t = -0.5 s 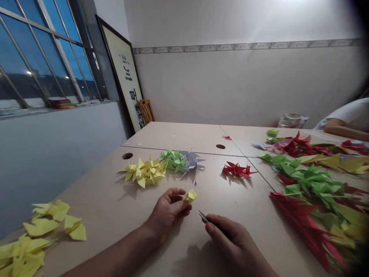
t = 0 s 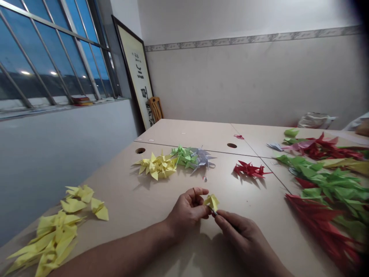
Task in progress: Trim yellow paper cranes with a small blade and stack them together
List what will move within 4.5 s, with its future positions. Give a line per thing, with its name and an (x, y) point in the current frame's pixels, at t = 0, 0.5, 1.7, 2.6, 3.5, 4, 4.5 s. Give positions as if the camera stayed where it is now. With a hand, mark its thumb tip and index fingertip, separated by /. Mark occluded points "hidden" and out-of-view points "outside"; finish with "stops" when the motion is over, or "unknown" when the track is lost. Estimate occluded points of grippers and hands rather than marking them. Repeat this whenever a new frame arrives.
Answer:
small metal snips: (214, 214) (215, 216) (219, 207) (216, 212) (215, 216) stops
yellow paper crane: (100, 209) hidden (204, 198) (206, 201) (168, 157) hidden hidden
left hand: (217, 207)/(210, 195) (160, 157)/(164, 154) (204, 193)/(199, 193) (206, 202)/(202, 201) (168, 151)/(168, 152) (96, 175)/(106, 166) (83, 195)/(95, 192)
right hand: (216, 217)/(207, 215) (216, 221)/(210, 221) (221, 213)/(215, 219) (219, 219)/(214, 227) (214, 222)/(211, 228) unknown

